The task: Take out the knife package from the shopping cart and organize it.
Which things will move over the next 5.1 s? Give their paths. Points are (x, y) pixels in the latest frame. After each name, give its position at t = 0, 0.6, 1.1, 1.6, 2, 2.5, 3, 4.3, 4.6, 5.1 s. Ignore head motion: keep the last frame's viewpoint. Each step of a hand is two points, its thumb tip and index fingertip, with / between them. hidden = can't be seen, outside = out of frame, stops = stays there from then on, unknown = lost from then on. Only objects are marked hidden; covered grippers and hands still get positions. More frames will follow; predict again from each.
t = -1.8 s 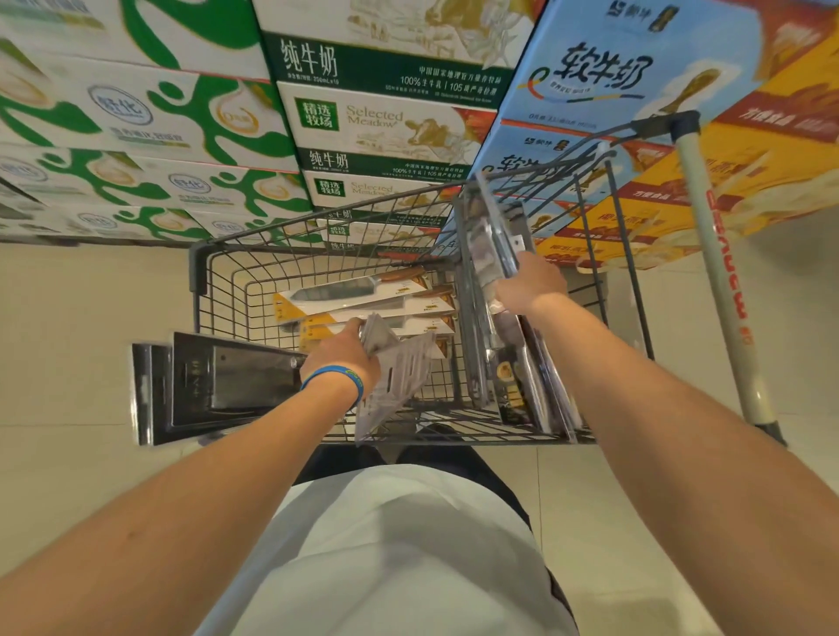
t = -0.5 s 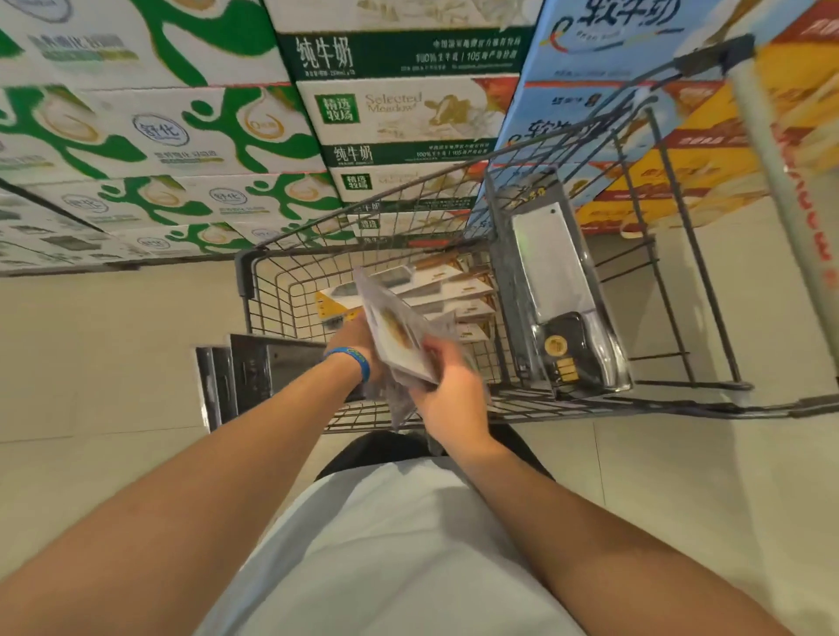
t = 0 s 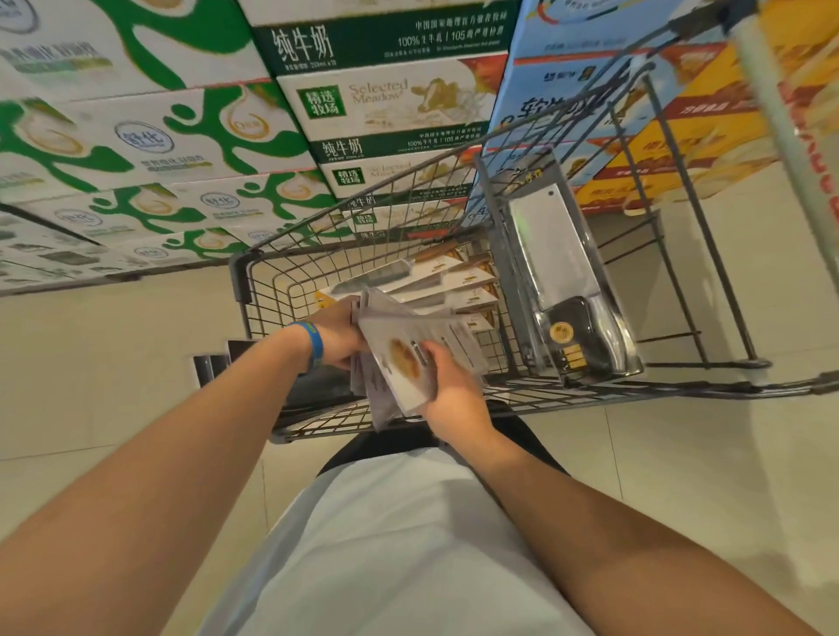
stack of black cleaver packages: (374, 367) (398, 324) (415, 317) (410, 315) (409, 314) (406, 318) (404, 322) (482, 357) (510, 348) (481, 362)
white-backed knife package with food picture: (413, 357) (438, 359) (447, 361) (445, 360) (445, 361) (443, 367) (441, 370) (491, 360) (518, 342) (575, 346)
black cleaver package: (561, 273) (561, 273) (553, 262) (553, 262) (720, 2) (470, 1) (648, 154) (524, 338) (549, 305) (609, 339)
left hand: (370, 343)/(376, 326) (414, 346)/(391, 293) (406, 339)/(393, 287) (404, 343)/(392, 289) (403, 342)/(393, 291) (403, 346)/(390, 294) (401, 344)/(388, 292) (495, 349)/(468, 302) (534, 349)/(505, 301) (557, 363)/(538, 321)
right hand: (407, 395)/(418, 342) (423, 382)/(427, 349) (566, 246)/(584, 227) (560, 248)/(576, 258) (668, 88)/(674, 116) (471, 61)/(508, 100) (604, 213)/(617, 220) (545, 367)/(551, 370) (568, 313)/(560, 303) (601, 352)/(603, 339)

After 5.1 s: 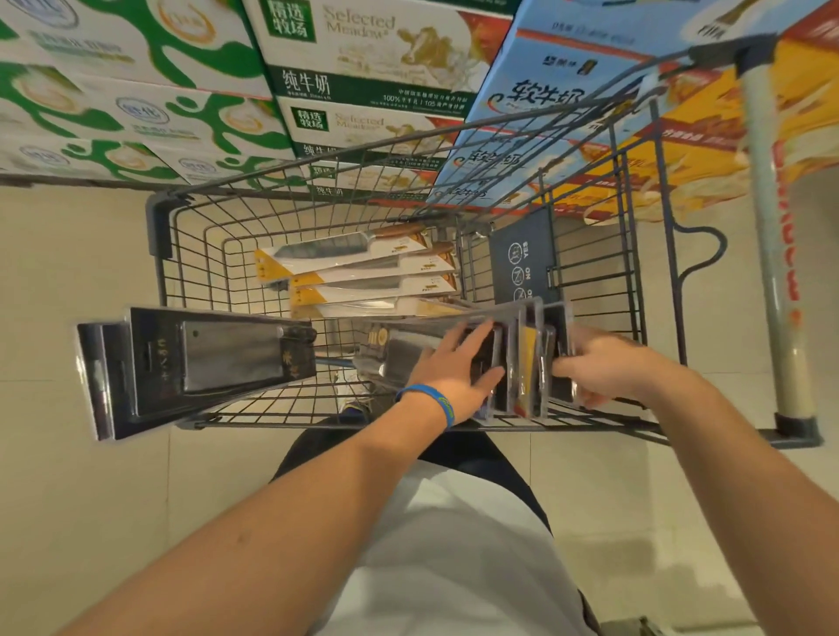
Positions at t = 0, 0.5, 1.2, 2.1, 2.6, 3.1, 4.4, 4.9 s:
stack of black cleaver packages: (426, 357) (448, 354) (448, 355) (448, 362) (453, 382) (451, 374) (448, 355) (448, 355)
white-backed knife package with food picture: (524, 357) (556, 368) (556, 368) (556, 368) (556, 368) (556, 368) hidden hidden
black cleaver package: (557, 354) (585, 366) (585, 366) (585, 366) (585, 366) hidden hidden hidden
yellow and white chef's knife package: (374, 291) (374, 291) (374, 291) (374, 291) (374, 291) (374, 291) (374, 291) (329, 257)
left hand: (502, 370)/(491, 322) (521, 383)/(498, 330) (531, 373)/(502, 328) (415, 324)/(386, 328) (422, 333)/(415, 327) (423, 317)/(425, 315) (353, 317)/(340, 336) unknown
right hand: (547, 365)/(551, 351) (565, 268)/(575, 288) (516, 298)/(526, 312) (441, 310)/(447, 321) (424, 323)/(421, 326) (431, 308)/(434, 310) (391, 306)/(364, 246) (391, 280)/(390, 237)

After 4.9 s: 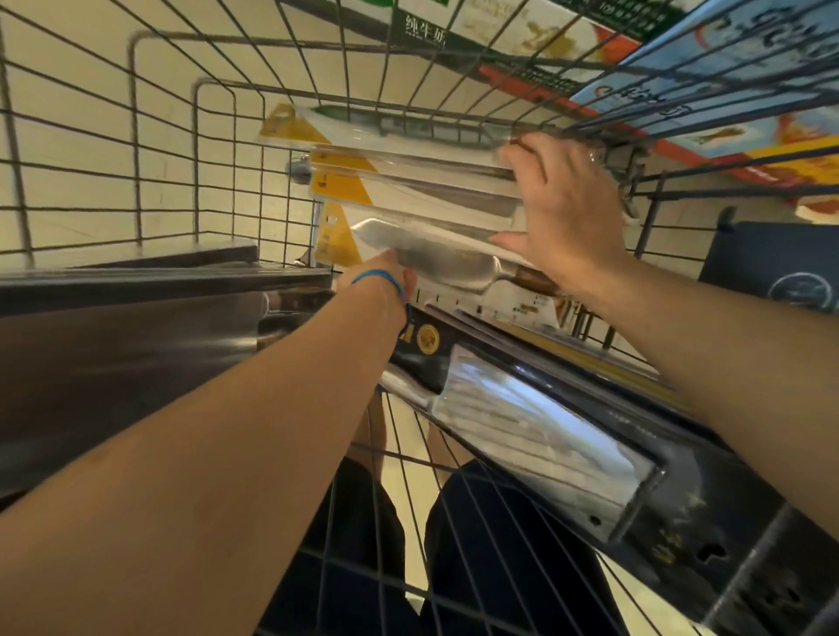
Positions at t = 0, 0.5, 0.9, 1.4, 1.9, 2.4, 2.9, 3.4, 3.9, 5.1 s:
yellow and white chef's knife package: (433, 226) (446, 195) (458, 182) (436, 175) (451, 216) (332, 194) (312, 199) (287, 187) (286, 179) (255, 140)
yellow and white chef's knife package: (443, 258) (452, 242) (445, 205) (443, 224) (451, 232) (347, 244) (328, 256) (269, 231) (261, 230) hidden
pair of yellow and white knife packages: (426, 151) (453, 134) (459, 134) (463, 130) (451, 146) (441, 136) (440, 155) (461, 161) (463, 162) (487, 166)
right hand: (496, 238)/(528, 155) (522, 209)/(516, 207) (518, 188)/(521, 170) (499, 252)/(504, 198) (502, 164)/(522, 116) (518, 186)/(525, 155) (502, 202)/(521, 139) (512, 279)/(498, 219) (524, 260)/(500, 232) (535, 202)/(566, 218)

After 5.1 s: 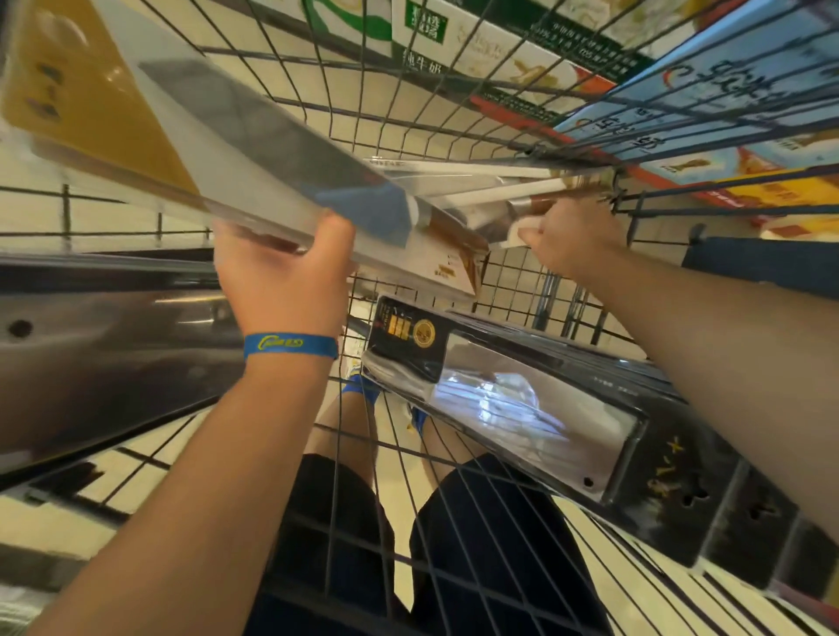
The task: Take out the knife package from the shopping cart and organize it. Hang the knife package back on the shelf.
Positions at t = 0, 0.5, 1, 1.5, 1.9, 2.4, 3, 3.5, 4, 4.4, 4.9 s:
yellow and white chef's knife package: (269, 164) (291, 151) hidden hidden hidden hidden hidden hidden hidden hidden hidden
pair of yellow and white knife packages: (478, 190) (484, 208) (484, 208) (484, 208) (484, 208) (484, 208) (484, 208) hidden hidden hidden hidden
left hand: (324, 221)/(303, 213) (271, 178)/(266, 157) unknown
right hand: (523, 224)/(551, 239) (542, 148)/(505, 187) unknown

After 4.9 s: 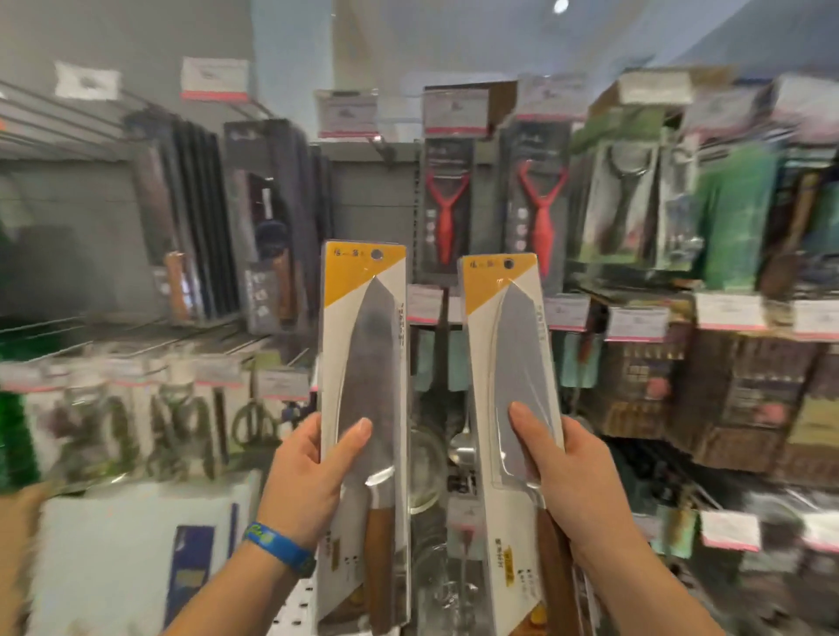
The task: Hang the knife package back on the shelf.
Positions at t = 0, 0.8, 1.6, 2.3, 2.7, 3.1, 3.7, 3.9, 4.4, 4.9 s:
yellow and white chef's knife package: (518, 446) (428, 328) (415, 272) (393, 225) (396, 224) (403, 222) (396, 216) (393, 217) stops
yellow and white chef's knife package: (364, 439) (323, 321) (321, 297) (321, 249) (331, 252) (336, 247) (334, 254) (334, 243) stops
left hand: (365, 426)/(364, 413) (324, 299)/(324, 307) (309, 254)/(312, 284) (314, 205)/(297, 239) (329, 205)/(320, 241) (333, 207)/(324, 243) (325, 202)/(321, 241) (322, 203)/(315, 246) (324, 204)/(319, 244) (322, 203)/(324, 238)
right hand: (518, 408)/(508, 428) (420, 278)/(432, 293) (395, 208)/(408, 216) (379, 178)/(398, 177) (383, 172)/(405, 172) (392, 168)/(409, 168) (384, 154)/(399, 155) (385, 159)/(399, 158) stops

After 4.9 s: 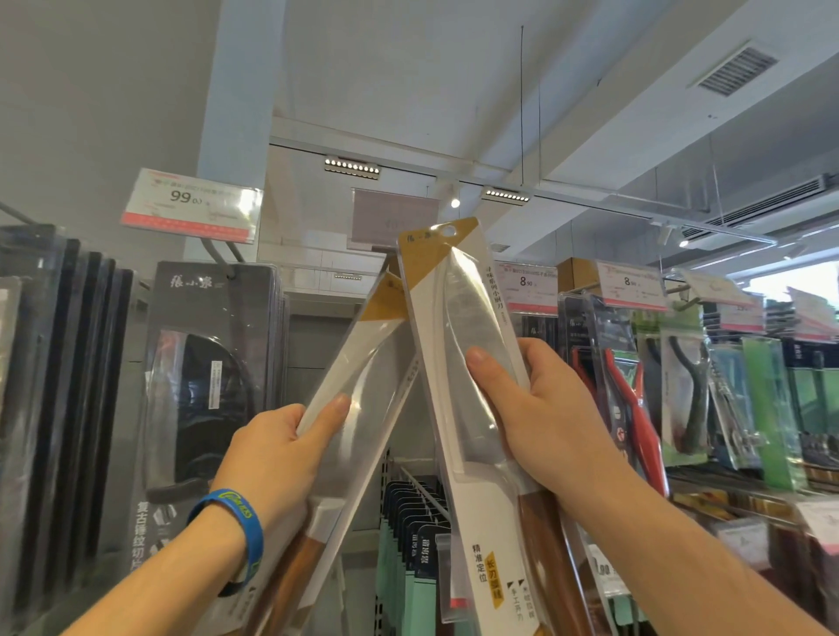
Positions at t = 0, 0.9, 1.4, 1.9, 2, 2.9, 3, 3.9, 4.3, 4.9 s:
yellow and white chef's knife package: (488, 433) (487, 439) (479, 439) (469, 436) (463, 437) (459, 435) (459, 441) (463, 443) (421, 460) (373, 482)
yellow and white chef's knife package: (338, 459) (334, 457) (336, 453) (324, 456) (316, 458) (317, 455) (325, 459) (323, 465) (337, 425) (302, 478)
left hand: (341, 398)/(314, 444) (324, 393)/(316, 446) (331, 379)/(317, 437) (321, 373)/(293, 434) (312, 379)/(287, 440) (322, 374)/(295, 437) (323, 376)/(300, 437) (325, 381)/(303, 445) (336, 310)/(313, 298) (373, 204)/(367, 222)
right hand: (477, 348)/(489, 347) (478, 349)/(485, 352) (472, 349)/(479, 354) (472, 340)/(476, 342) (468, 341)/(473, 341) (460, 344)/(463, 345) (461, 345)/(464, 346) (465, 345)/(468, 348) (427, 378)/(427, 380) (379, 402)/(383, 415)

